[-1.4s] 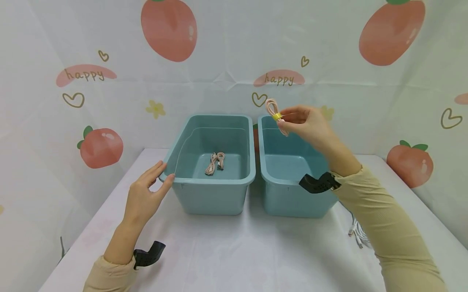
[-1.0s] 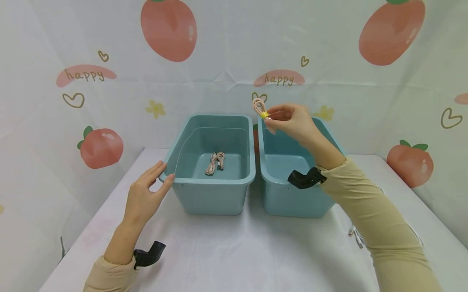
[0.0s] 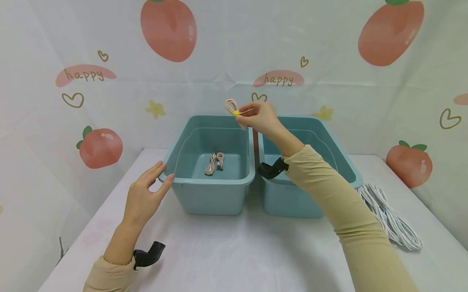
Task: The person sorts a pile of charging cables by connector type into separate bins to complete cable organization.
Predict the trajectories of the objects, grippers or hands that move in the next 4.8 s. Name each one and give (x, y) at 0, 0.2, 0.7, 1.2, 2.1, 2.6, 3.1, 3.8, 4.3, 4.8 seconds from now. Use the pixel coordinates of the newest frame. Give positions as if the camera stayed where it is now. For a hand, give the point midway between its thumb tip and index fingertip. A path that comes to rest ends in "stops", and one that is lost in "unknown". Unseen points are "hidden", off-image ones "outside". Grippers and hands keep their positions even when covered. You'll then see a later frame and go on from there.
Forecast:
small pink cable with yellow tie: (236, 114) (234, 114) (228, 115) (226, 119) (235, 158) stops
right hand: (236, 114) (233, 114) (227, 115) (224, 120) (231, 122) (227, 117) (242, 118) (280, 128) (330, 144) (371, 160)

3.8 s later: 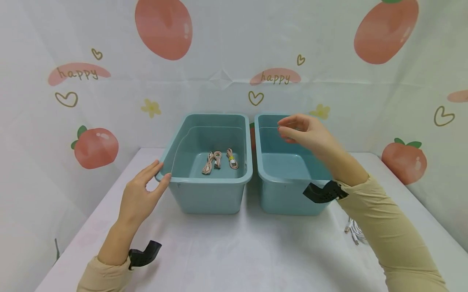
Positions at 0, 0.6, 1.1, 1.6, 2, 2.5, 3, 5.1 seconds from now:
coiled white cable: (355, 230) (355, 230) (355, 230) (355, 230) (355, 230) (355, 230) (354, 206) hidden
left hand: (161, 170) (163, 169) (193, 164) (246, 169) (274, 176) (277, 179) stops
right hand: (277, 127) (327, 142) (367, 158) (363, 183) (359, 201) (357, 209) (360, 210) unknown

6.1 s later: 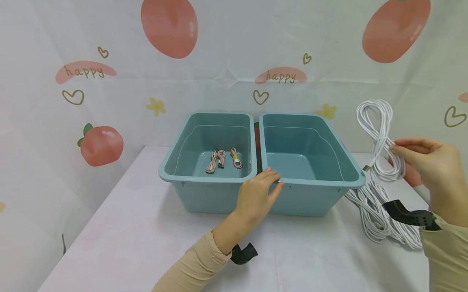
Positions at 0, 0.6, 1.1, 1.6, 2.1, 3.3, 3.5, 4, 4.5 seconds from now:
coiled white cable: (381, 141) (365, 129) (338, 119) (312, 121) (294, 125) (280, 140) (280, 141) (273, 164) (273, 164)
right hand: (390, 146) (374, 132) (347, 121) (318, 120) (299, 123) (285, 135) (284, 136) (277, 140) (285, 128)

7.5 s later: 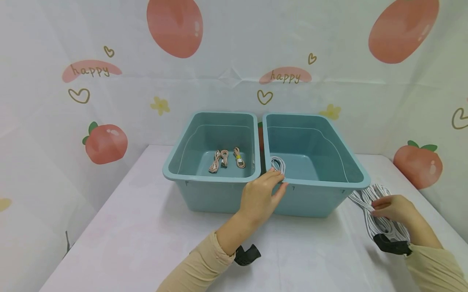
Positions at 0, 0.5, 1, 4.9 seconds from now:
coiled white cable: (373, 213) (371, 211) (369, 210) (342, 130)

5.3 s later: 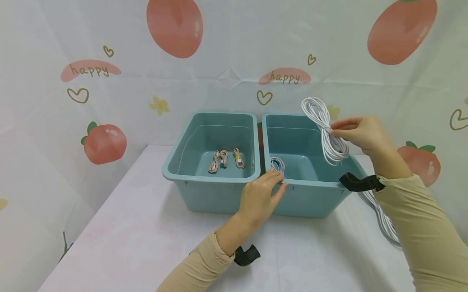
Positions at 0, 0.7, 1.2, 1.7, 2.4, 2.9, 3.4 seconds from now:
coiled white cable: (326, 130) (310, 132) (304, 133) (299, 139) (299, 142) (292, 166) (292, 166)
right hand: (326, 129) (311, 130) (306, 133) (301, 139) (300, 141) (300, 138) (308, 127)

